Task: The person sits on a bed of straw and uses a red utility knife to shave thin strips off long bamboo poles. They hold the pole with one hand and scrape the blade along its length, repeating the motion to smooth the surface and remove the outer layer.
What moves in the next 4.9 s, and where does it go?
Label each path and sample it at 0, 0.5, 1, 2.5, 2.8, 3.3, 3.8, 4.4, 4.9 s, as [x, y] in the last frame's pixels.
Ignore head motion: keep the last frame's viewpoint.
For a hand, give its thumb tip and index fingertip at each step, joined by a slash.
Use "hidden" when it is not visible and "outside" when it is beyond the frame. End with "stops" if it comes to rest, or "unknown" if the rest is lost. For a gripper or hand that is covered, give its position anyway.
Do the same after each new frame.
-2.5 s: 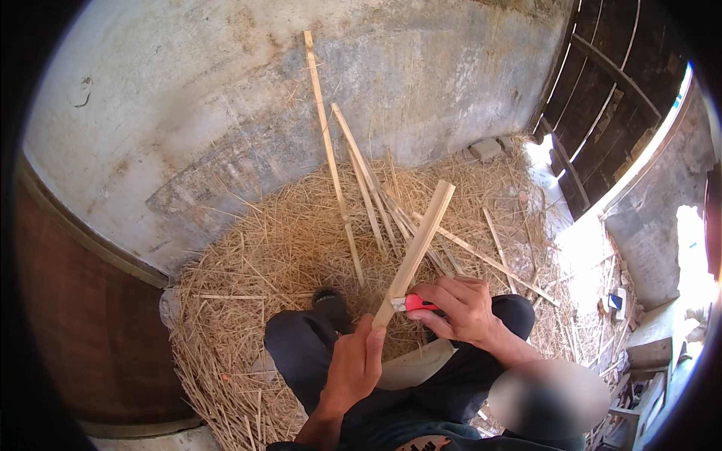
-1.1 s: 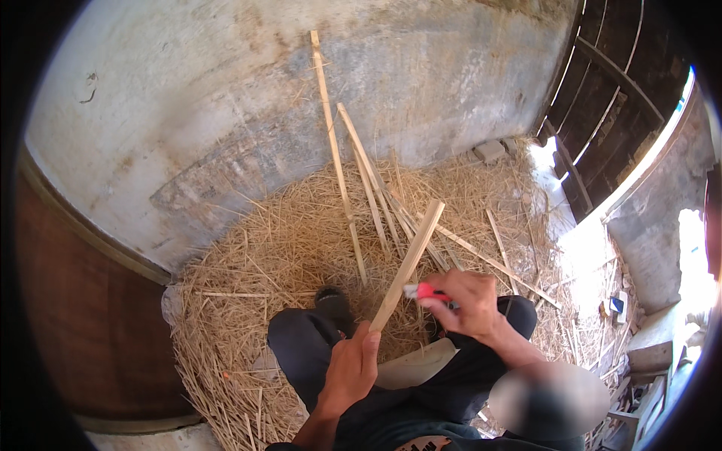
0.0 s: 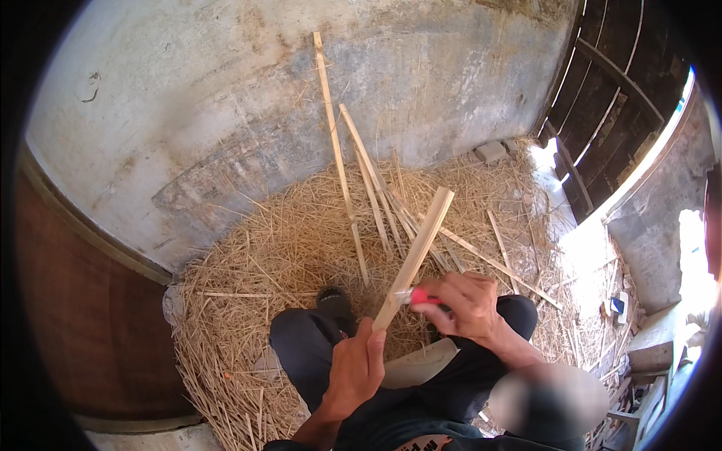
long bamboo strip: [411, 264] [408, 275] [415, 272] [412, 280] [398, 285] [406, 272] [405, 285] [370, 302] [250, 306]
red utility knife: [422, 297] [433, 293] [424, 302] [457, 252] [473, 239] [419, 298] [458, 247] [475, 227] [433, 285]
left hand: [380, 331]/[376, 337] [380, 334]/[373, 341] [383, 333]/[377, 341] [385, 341]/[374, 346] [377, 342]/[367, 349] [383, 329]/[370, 340] [381, 344]/[367, 353] [371, 315]/[354, 314] [358, 305]/[340, 302]
right hand: [417, 304]/[424, 289] [426, 299]/[432, 282] [415, 312]/[426, 294] [446, 258]/[453, 243] [463, 247]/[466, 236] [412, 308]/[419, 290] [446, 251]/[453, 239] [449, 227]/[451, 212] [420, 299]/[429, 280]

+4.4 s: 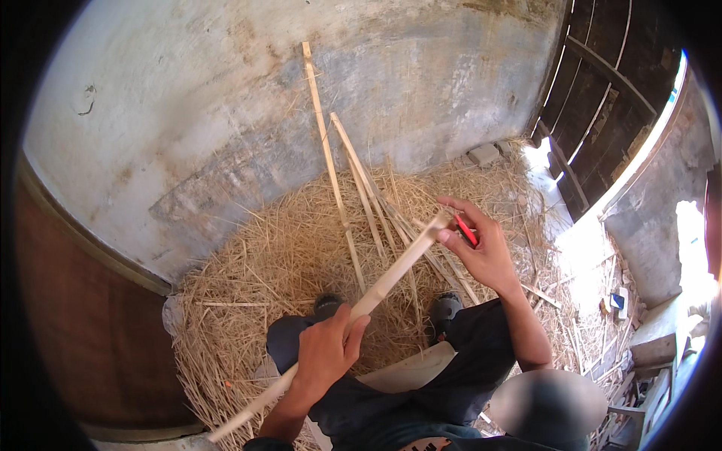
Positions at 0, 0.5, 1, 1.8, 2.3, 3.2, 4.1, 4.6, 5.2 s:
long bamboo strip: [363, 307] [247, 312] [246, 169] [314, 163] [315, 170] [402, 171] [447, 172] stops
red utility knife: [465, 230] [425, 290] [450, 285] [416, 301] [420, 298] [432, 301] [415, 323] [415, 320] [450, 292]
left hand: [365, 320]/[349, 320] [352, 311]/[334, 308] [385, 265]/[378, 231] [410, 346]/[398, 318] [418, 344]/[408, 318] [408, 324]/[399, 319] [403, 333]/[389, 333] [400, 333]/[390, 336] [391, 340]/[379, 343]
right hand: [439, 232]/[441, 216] [413, 303]/[421, 284] [415, 297]/[425, 289] [389, 302]/[386, 301] [396, 299]/[392, 304] [398, 309]/[391, 273] [411, 333]/[414, 307] [408, 328]/[417, 307] [432, 302]/[442, 285]

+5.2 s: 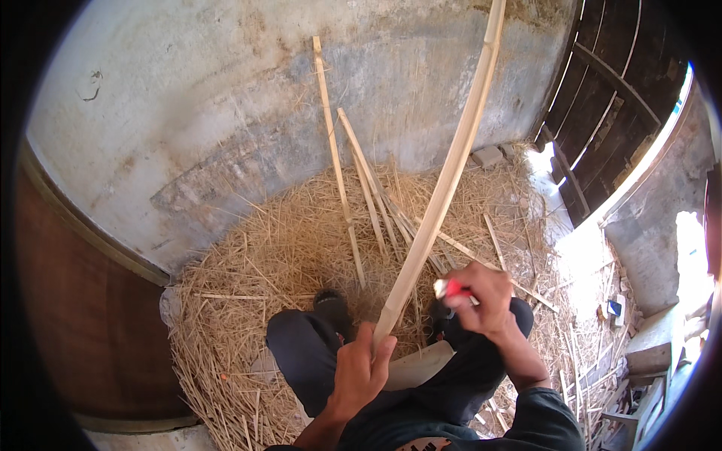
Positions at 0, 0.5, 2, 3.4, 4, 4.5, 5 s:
long bamboo strip: [452, 171] [440, 172] [447, 175] [452, 177] [469, 198] [472, 226] [450, 201]
red utility knife: [453, 289] [415, 319] [451, 282] [426, 296] [477, 235] [520, 150] [540, 174]
left hand: [394, 336]/[381, 338] [402, 334]/[388, 331] [397, 338]/[384, 342] [394, 339]/[379, 344] [390, 364]/[377, 366] [384, 379]/[372, 381] [378, 357]/[364, 359]
right hand: [436, 298]/[446, 282] [407, 333]/[412, 308] [437, 291]/[444, 277] [416, 306]/[427, 289] [464, 237]/[469, 228] [518, 147]/[520, 142] [532, 177]/[543, 176]

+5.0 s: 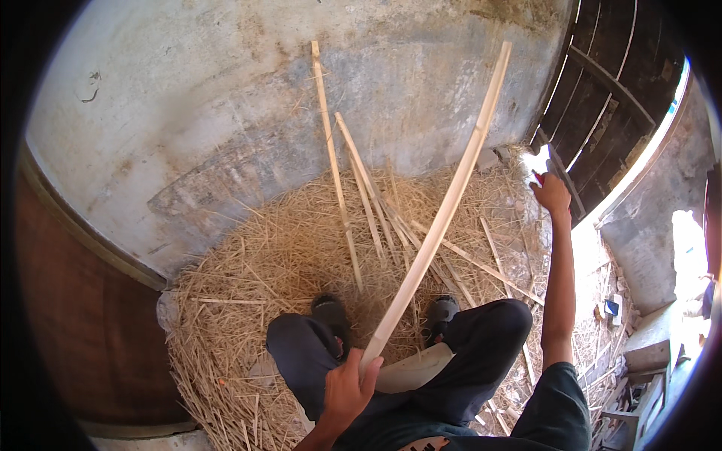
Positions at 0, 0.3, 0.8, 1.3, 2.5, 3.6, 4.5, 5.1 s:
long bamboo strip: [450, 205] [447, 178] [460, 178] [436, 177] [451, 178] [445, 179] [463, 180] [473, 190]
red utility knife: [538, 178] [490, 222] [466, 246] [429, 307] [417, 320] [454, 284] [423, 321] [472, 248]
left hand: [380, 360]/[365, 361] [395, 338]/[384, 340] [414, 325]/[394, 326] [429, 339]/[404, 330] [413, 328]/[402, 323] [401, 341]/[393, 342] [416, 341]/[398, 337] [407, 355]/[399, 357]
right hand: [531, 181]/[541, 180] [474, 222]/[465, 214] [429, 251]/[424, 230] [420, 325]/[424, 301] [411, 332]/[417, 301] [443, 291]/[449, 279] [415, 334]/[425, 310] [462, 255]/[471, 240]

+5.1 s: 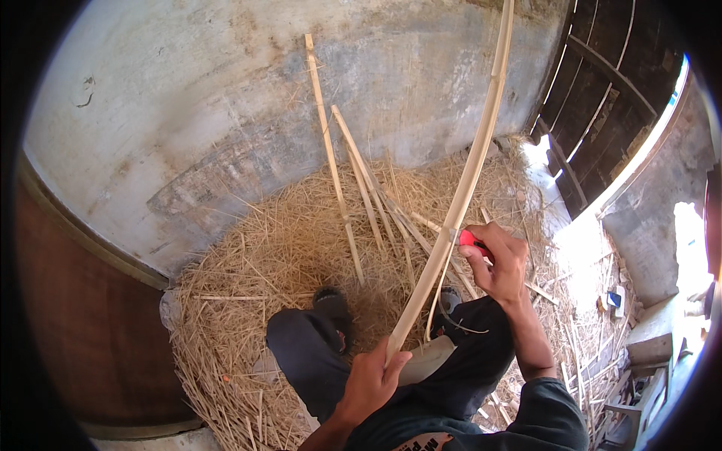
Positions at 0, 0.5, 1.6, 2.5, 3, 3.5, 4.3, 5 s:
long bamboo strip: [469, 180] [467, 192] [475, 208] [440, 206] [434, 173] [452, 171] [454, 170] [482, 214]
red utility knife: [469, 240] [491, 191] [509, 151] [530, 170] [472, 244] [423, 313] [434, 288] [527, 140]
left hand: [405, 350]/[397, 352] [400, 366]/[391, 368] [397, 366]/[392, 381] [386, 356]/[382, 361] [394, 333]/[388, 337] [419, 330]/[406, 321] [410, 332]/[401, 331] [406, 375]/[399, 377]
right hand: [459, 247]/[468, 232] [485, 195]/[488, 186] [504, 153]/[508, 148] [518, 167]/[518, 169] [459, 251]/[461, 241] [416, 326]/[421, 301] [425, 301]/[435, 278] [527, 142]/[525, 138]

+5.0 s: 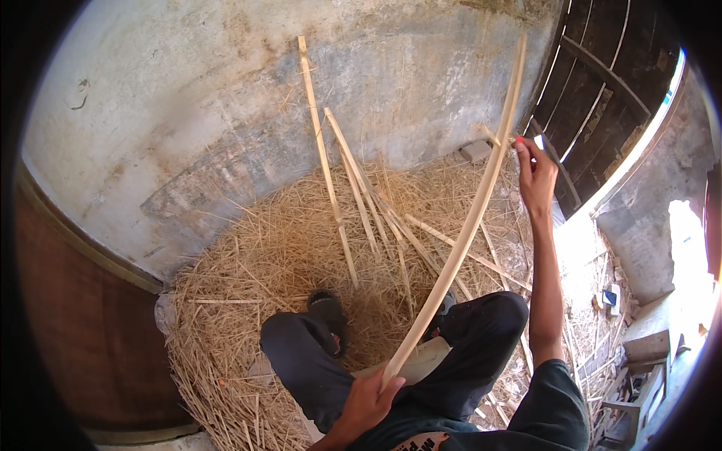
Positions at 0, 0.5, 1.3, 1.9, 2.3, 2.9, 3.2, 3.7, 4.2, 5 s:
long bamboo strip: [475, 216] [461, 179] [445, 175] [444, 178] [493, 198] [455, 180] [454, 182] [457, 186] [469, 217] [415, 180]
red utility knife: [519, 142] [475, 242] [416, 318] [423, 301] [512, 195] [419, 319] [421, 310] [455, 250] [518, 171] [429, 296]
left hand: [401, 378]/[394, 379] [399, 345]/[389, 349] [410, 333]/[398, 329] [407, 339]/[393, 337] [411, 369]/[396, 366] [409, 333]/[396, 330] [404, 332]/[392, 328] [400, 345]/[390, 347] [399, 366]/[384, 367] [396, 329]/[392, 315]
right hand: [519, 143]/[517, 140] [464, 248]/[467, 239] [408, 328]/[417, 302] [415, 310]/[425, 293] [513, 199]/[504, 194] [411, 331]/[419, 307] [413, 325]/[421, 303] [445, 256]/[452, 245] [513, 178]/[517, 170] [423, 305]/[430, 282]

